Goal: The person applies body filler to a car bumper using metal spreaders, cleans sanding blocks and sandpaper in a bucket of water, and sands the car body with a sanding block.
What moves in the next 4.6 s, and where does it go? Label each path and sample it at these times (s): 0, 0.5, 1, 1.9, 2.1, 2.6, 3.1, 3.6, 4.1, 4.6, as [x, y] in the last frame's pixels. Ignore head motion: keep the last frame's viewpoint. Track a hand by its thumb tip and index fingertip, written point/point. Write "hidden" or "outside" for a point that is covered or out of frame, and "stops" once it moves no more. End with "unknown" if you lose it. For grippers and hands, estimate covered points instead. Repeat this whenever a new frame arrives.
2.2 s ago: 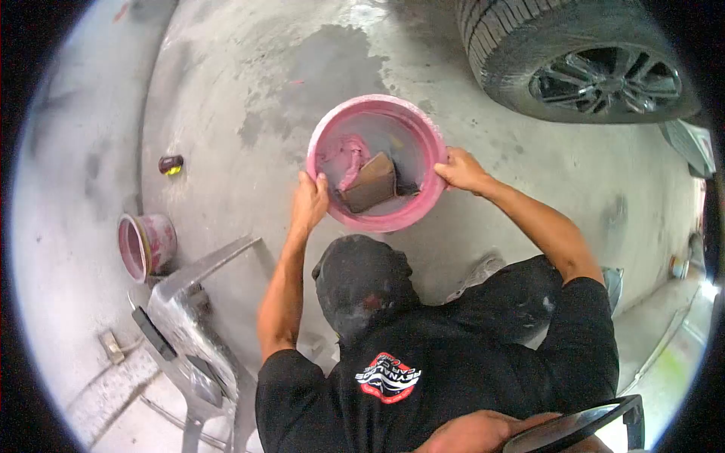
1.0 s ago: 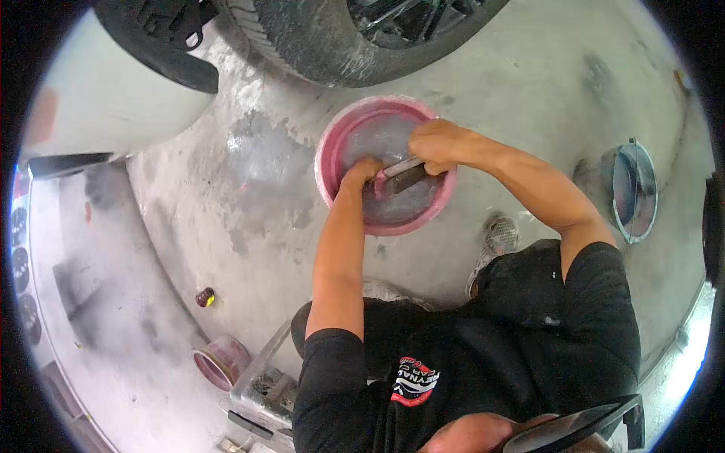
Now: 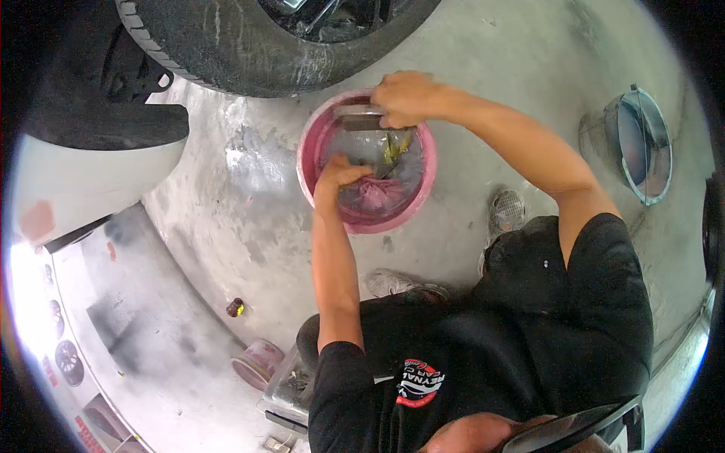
dark sanding block: [362, 122] [369, 127] hidden hidden hidden hidden hidden [307, 146] [308, 150] [301, 167]
tan wooden sanding block: [359, 110] [356, 111] [334, 84] [314, 50] [313, 33] [468, 27] [511, 64] [376, 118] hidden hidden
black sandpaper sheet with yellow backing: [392, 151] [365, 162] [284, 131] [344, 99] [344, 97] [445, 86] [470, 76] stops
gray sandpaper piece with yellow edges: hidden hidden hidden hidden hidden hidden [384, 140] [337, 142] [342, 148] [363, 132]
left hand: [368, 165]/[358, 159] [365, 166]/[353, 144] [253, 157]/[234, 135] [296, 108]/[264, 106] [288, 113]/[282, 110] [356, 128]/[346, 115] [369, 156]/[351, 134] [338, 157]/[327, 148] [344, 159]/[339, 146] [338, 171]/[325, 154]
right hand: [386, 118]/[388, 103] [375, 115]/[382, 102] [353, 96]/[335, 76] [365, 96]/[338, 76] [355, 81]/[331, 60] [469, 60]/[462, 57] [506, 91]/[506, 64] [405, 146]/[382, 114] [365, 149]/[371, 140] [385, 118]/[378, 99]

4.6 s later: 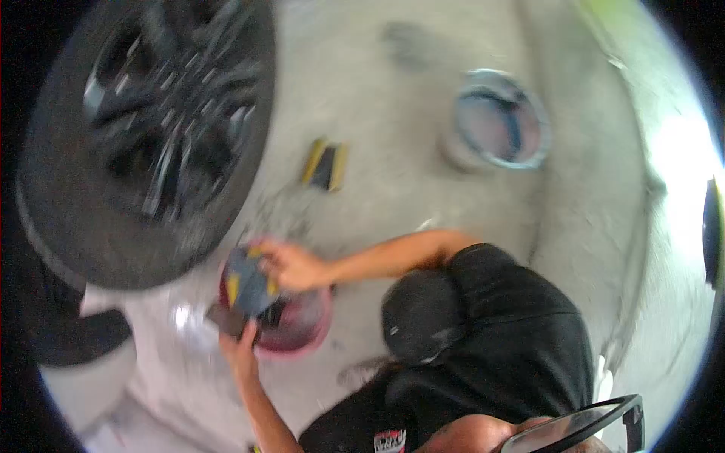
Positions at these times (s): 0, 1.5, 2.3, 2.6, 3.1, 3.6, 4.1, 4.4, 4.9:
pink rag: hidden [294, 304] [226, 315] [246, 310] [242, 310] [262, 309] [263, 307] [261, 309] [233, 312]
dark sanding block: [230, 322] hidden [200, 319] [227, 312] [224, 316] [238, 309] [238, 308] [238, 307] [204, 317]
gray sandpaper piece with yellow edges: [252, 283] [470, 121] [470, 121] [470, 121] [470, 121] [470, 121] [470, 121] [470, 121] hidden
small dark sandpaper piece: hidden [271, 273] [317, 188] stops
curled yellow-backed sandpaper bunch: hidden hidden hidden hidden [276, 287] [250, 285] [274, 166] [291, 181] [277, 199]
left hand: [253, 319]/[238, 308] [285, 307]/[275, 301] [220, 328]/[215, 326] [251, 321]/[238, 321] [247, 324]/[234, 320] [253, 322]/[249, 314] [255, 321]/[251, 314] [253, 321]/[249, 314] [223, 326]/[214, 319]
right hand: [263, 263]/[250, 249] [272, 258]/[260, 257] [283, 297]/[278, 295] [310, 272]/[310, 268] [294, 291]/[282, 289] [232, 290]/[224, 277] [258, 152]/[269, 148] [292, 160]/[312, 156] [283, 308]/[277, 301]

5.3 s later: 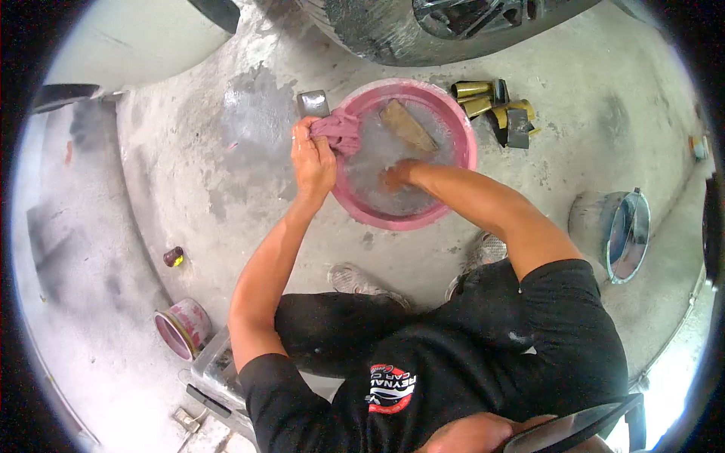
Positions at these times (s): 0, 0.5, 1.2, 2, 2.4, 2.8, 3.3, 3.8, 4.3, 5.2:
pink rag: [338, 131] [350, 141] [365, 142] [369, 144] [368, 143] [366, 141] [358, 136] [346, 142] [359, 144] [358, 145]
dark sanding block: [313, 106] [334, 115] [351, 122] [352, 125] [350, 124] [347, 123] [328, 104] [323, 110] [348, 122] [338, 120]
gray sandpaper scraps bunch: hidden hidden hidden [467, 94] [496, 68] [488, 95] stops
left hand: [316, 133]/[315, 120] [339, 143]/[339, 125] [349, 150]/[355, 132] [353, 149]/[362, 133] [354, 149]/[362, 133] [350, 145]/[357, 127] [343, 136]/[342, 122] [331, 140]/[332, 126] [345, 150]/[350, 133] [338, 151]/[341, 134]
right hand: [384, 181]/[386, 176] [402, 175]/[406, 171] [394, 173]/[398, 169] [485, 76]/[483, 79] [507, 69]/[507, 65] [497, 96]/[505, 73] [393, 142]/[388, 135] [415, 178]/[414, 172] [405, 181]/[402, 174] [477, 88]/[473, 59]

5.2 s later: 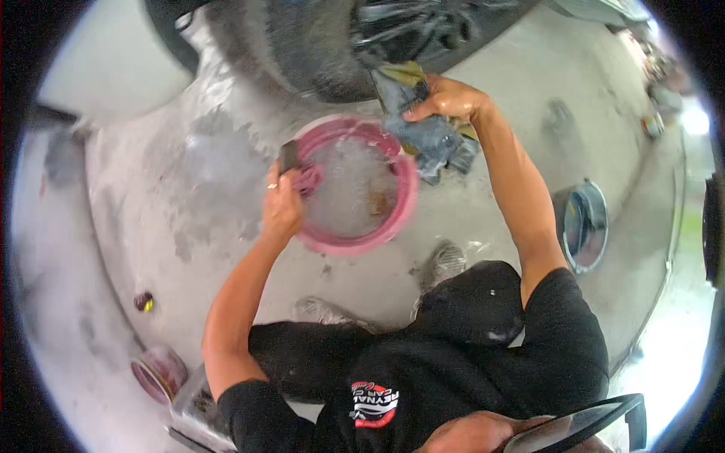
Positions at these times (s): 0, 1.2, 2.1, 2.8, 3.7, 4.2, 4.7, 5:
dark sanding block: [289, 157] hidden hidden [335, 184] stops
large gray sandpaper sheet with yellow backing: [408, 104] [456, 113] [471, 118] [471, 118] [468, 114] [509, 114] [479, 117] [505, 112]
small folded yellow-backed sandpaper: hidden hidden hidden [347, 157] [446, 153] stops
left hand: [290, 186]/[292, 170] [332, 203]/[329, 203] [340, 199]/[333, 194] [379, 169]/[376, 153] [433, 156]/[424, 147] [428, 156]/[426, 147] [429, 157]/[426, 147] [441, 149]/[433, 130]
right hand: [410, 113]/[406, 88] [448, 124]/[463, 111] [362, 179]/[358, 166] [388, 154]/[377, 140] [475, 138]/[471, 123] [516, 134]/[516, 124] [481, 135]/[482, 129] [513, 131]/[509, 129]

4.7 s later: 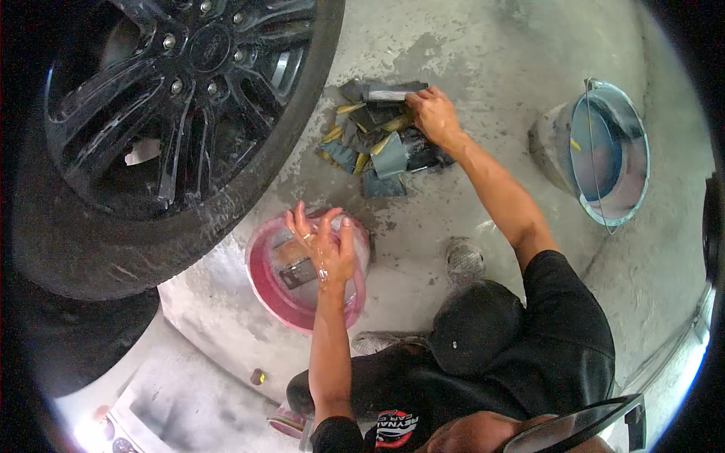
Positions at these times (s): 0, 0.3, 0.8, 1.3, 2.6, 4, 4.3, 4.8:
tan wooden sanding block: [290, 254] [290, 254] [290, 254] [290, 254] [290, 254] [279, 255] [253, 281] [267, 277]
large gray sandpaper sheet with yellow backing: [393, 93] [381, 111] [315, 231] [299, 244] [304, 245] [241, 306] [251, 315] [258, 288]
left hand: [346, 219]/[338, 208] [339, 224]/[317, 210] [307, 251]/[290, 238] [300, 260]/[288, 251] [282, 265]/[287, 239] [238, 308]/[231, 295] [246, 306]/[244, 279] [259, 301]/[244, 271]
right hand: [413, 106]/[412, 97] [419, 117]/[416, 114] [358, 215]/[350, 211] [345, 230]/[334, 218] [350, 231]/[336, 209] [297, 275]/[271, 246] [269, 303]/[244, 277] [283, 292]/[260, 272]

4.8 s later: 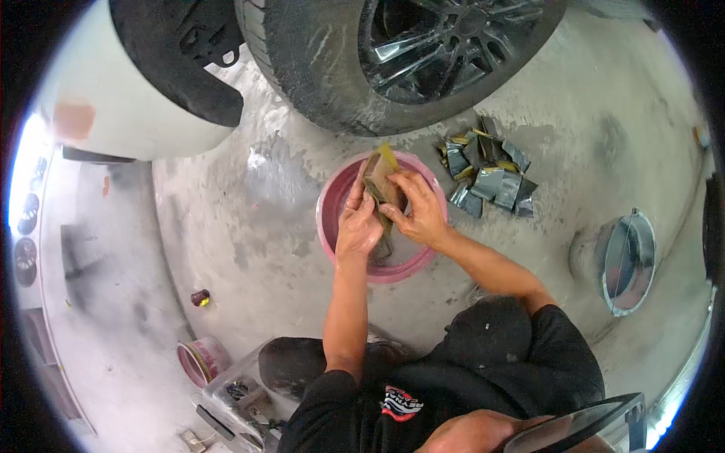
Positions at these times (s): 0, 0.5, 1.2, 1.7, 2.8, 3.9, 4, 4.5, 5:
dark sanding block: [382, 247] [382, 247] [382, 247] [382, 247] hidden [371, 189] [375, 186] [324, 174] [489, 154]
tan wooden sanding block: [383, 181] [387, 201] hidden hidden hidden hidden hidden [417, 178] [417, 178]
large gray sandpaper sheet with yellow backing: [384, 178] [370, 194] [394, 196] [383, 201] [376, 186] [403, 164] [407, 162] [420, 175] [420, 175]
left hand: [371, 190]/[368, 161] [382, 184]/[371, 171] [382, 183]/[361, 176] [376, 187]/[376, 182] [403, 227]/[397, 211] [380, 195]/[384, 188] [372, 188]/[380, 180] [335, 169]/[323, 162] [493, 149]/[470, 153]
right hand: [386, 203]/[391, 169] [380, 216]/[380, 183] [416, 182]/[390, 184] [407, 195]/[396, 187] [398, 202]/[402, 179] [418, 192]/[432, 147] [426, 184]/[444, 140] [510, 155]/[510, 140] [510, 146]/[509, 139]

